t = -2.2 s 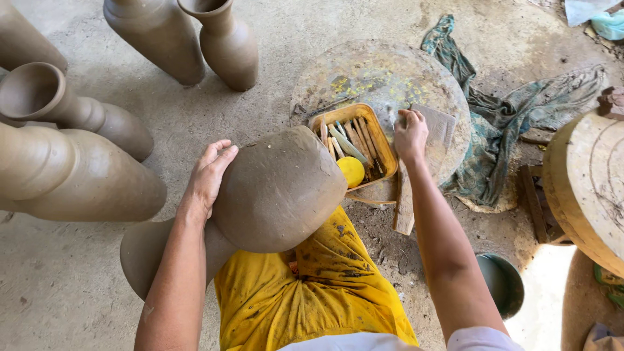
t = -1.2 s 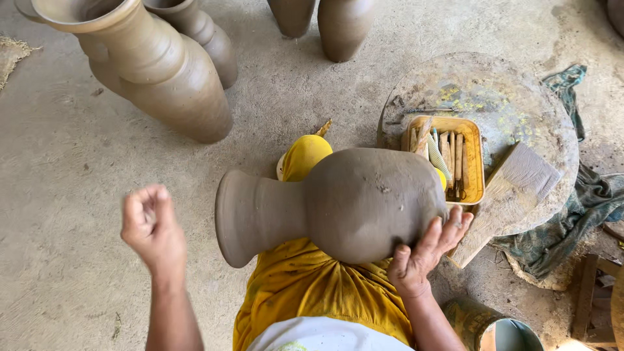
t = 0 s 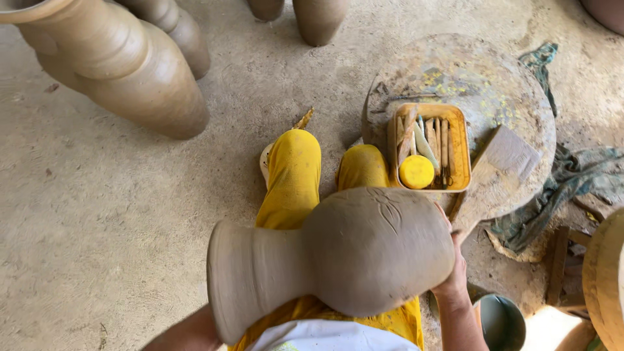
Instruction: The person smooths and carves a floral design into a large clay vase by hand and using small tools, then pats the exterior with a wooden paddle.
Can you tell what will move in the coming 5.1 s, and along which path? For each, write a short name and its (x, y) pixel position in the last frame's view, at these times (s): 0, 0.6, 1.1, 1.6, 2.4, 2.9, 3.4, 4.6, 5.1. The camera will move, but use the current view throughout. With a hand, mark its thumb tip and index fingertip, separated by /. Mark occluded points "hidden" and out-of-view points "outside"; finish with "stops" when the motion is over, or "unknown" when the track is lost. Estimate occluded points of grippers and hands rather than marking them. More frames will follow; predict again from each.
small clay vase with carved floral design: (346, 255) (205, 261) (158, 318) (164, 323) (191, 312) (191, 312) (191, 312) (171, 314) (155, 342)
white plastic scraper sheet: (407, 137) (407, 137) (407, 137) (407, 137) (407, 137) (422, 143) (406, 150) stops
left hand: (112, 53)/(113, 44) (215, 256)/(220, 252) (144, 315)/(151, 313) (167, 289)/(174, 288) (180, 248)/(179, 246) unknown
right hand: (460, 230)/(435, 205) (490, 217)/(476, 203) (474, 209)/(470, 203) (474, 192)/(465, 185) (457, 187)/(466, 173) (412, 161)/(412, 148) (467, 207)/(464, 209) (479, 228)/(484, 218) (461, 225)/(464, 218)

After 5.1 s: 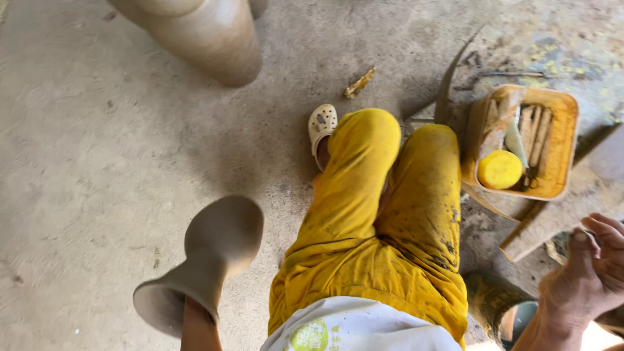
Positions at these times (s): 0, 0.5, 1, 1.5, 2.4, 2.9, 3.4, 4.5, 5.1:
small clay vase with carved floral design: (210, 261) (251, 145) outside outside outside outside stops
larger plain clay vase with flared neck: outside outside outside outside outside outside outside (389, 97) outside
left hand: (236, 234)/(239, 228) (257, 146)/(262, 141) (305, 27)/(310, 25) outside outside outside outside (360, 100)/(353, 70) outside
right hand: (576, 241)/(586, 235) (442, 119)/(432, 102) (376, 14)/(360, 20) outside/(333, 0) outside unknown

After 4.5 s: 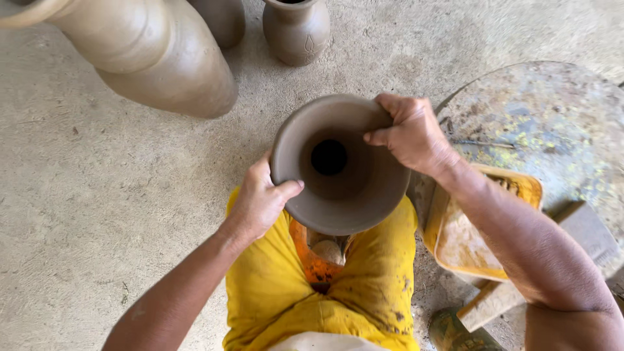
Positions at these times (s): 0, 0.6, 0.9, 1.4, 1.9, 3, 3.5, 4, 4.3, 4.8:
larger plain clay vase with flared neck: (339, 166) (545, 290) outside (336, 275) (342, 272) (328, 249) (334, 247) (327, 251) stops
white plastic scraper sheet: (470, 239) (470, 239) (470, 239) (470, 239) (470, 239) (470, 239) (543, 191) (599, 158) (576, 134) (576, 134)
small metal trimming blade: hidden hidden hidden hidden hidden (574, 182) (574, 182) (574, 182) (574, 182) (535, 229)
left hand: (301, 183)/(299, 150) outside outside (210, 306)/(215, 245) (184, 305)/(187, 257) (246, 233)/(253, 209) (381, 303)/(372, 240) (373, 292)/(365, 237) (366, 292)/(355, 239) (354, 283)/(345, 235)
right hand: (367, 137)/(369, 121) (508, 301)/(522, 265) (520, 325)/(525, 272) (417, 224)/(405, 201) (497, 239)/(453, 222) (475, 257)/(483, 250) (480, 204)/(483, 183) (586, 183)/(609, 167) (573, 147)/(575, 141) (544, 179)/(548, 176)

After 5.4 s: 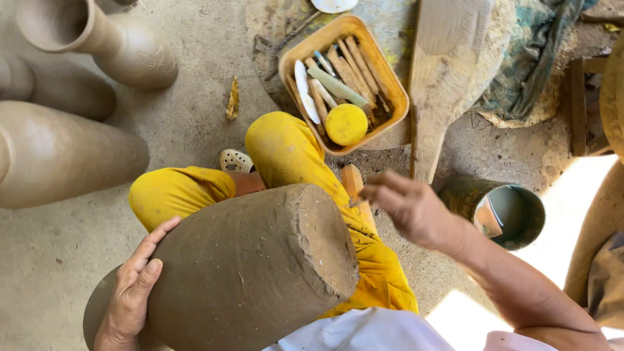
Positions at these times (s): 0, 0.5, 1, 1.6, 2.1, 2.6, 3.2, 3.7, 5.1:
larger plain clay vase with flared neck: (239, 271) (236, 273) (235, 276) (235, 269) (232, 269) (234, 271) (234, 269) (235, 264) (219, 268)
small metal trimming blade: (357, 202) (345, 224) (331, 230) (326, 217) (325, 224) (325, 220) (330, 219) (332, 219) (353, 318)
left hand: (156, 259)/(172, 224) (159, 256)/(174, 221) (165, 261)/(174, 226) (172, 252)/(183, 222) (165, 241)/(181, 216) (166, 250)/(180, 221) (164, 244)/(178, 218) (164, 242)/(181, 218) (307, 318)/(300, 314)
right hand: (387, 192)/(373, 196) (363, 230)/(364, 220) (351, 229)/(360, 231) (324, 222)/(336, 230) (336, 212)/(326, 210) (337, 218)/(339, 218) (343, 219)/(335, 205) (336, 214)/(349, 225) (384, 305)/(383, 295)

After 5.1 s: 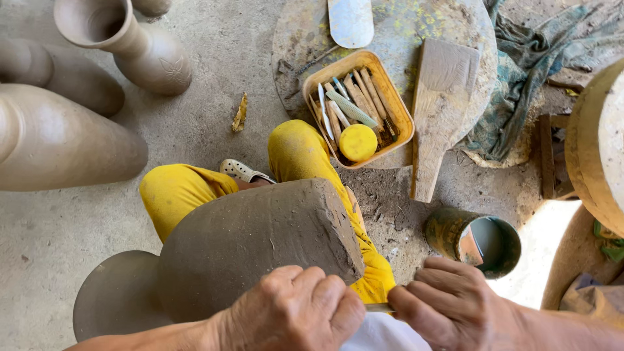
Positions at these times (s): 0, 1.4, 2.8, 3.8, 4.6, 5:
larger plain clay vase with flared neck: (234, 261) (234, 261) (220, 264) (215, 269) (212, 263) (216, 273)
small metal trimming blade: (377, 308) (407, 186) (332, 188) (351, 213) (352, 206) (327, 195)
left hand: (329, 309)/(325, 302) (306, 65)/(287, 80) (303, 297)/(283, 258) (304, 299)/(288, 258) (293, 282)/(276, 236) (309, 278)/(257, 236)
right hand: (400, 303)/(400, 293) (416, 197)/(413, 178) (341, 188)/(345, 188) (356, 215)/(360, 214) (355, 209)/(359, 207) (334, 195)/(335, 193)

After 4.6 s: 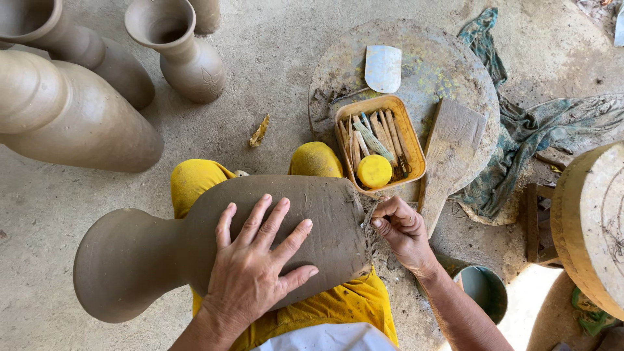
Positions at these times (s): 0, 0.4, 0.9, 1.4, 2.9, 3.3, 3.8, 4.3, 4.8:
larger plain clay vase with flared neck: (239, 242) (241, 249) (235, 237) (231, 219) (235, 224) (242, 223) (240, 223) (243, 241) (242, 240)
small metal trimming blade: (369, 216) (350, 200) (347, 177) (353, 189) (349, 189) (340, 166) (352, 196) (339, 174) (350, 189)
left hand: (313, 272)/(305, 225) (328, 271)/(288, 222) (328, 252)/(293, 193) (322, 211)/(285, 154) (324, 219)/(291, 164) (322, 219)/(290, 164) (324, 222)/(293, 166) (334, 271)/(309, 222) (336, 272)/(312, 223)
right hand: (371, 220)/(375, 219) (356, 202)/(359, 200) (353, 183)/(359, 184) (362, 187)/(367, 189) (355, 183)/(360, 188) (351, 161)/(357, 165) (358, 191)/(364, 193) (347, 169)/(352, 170) (359, 186)/(364, 189)

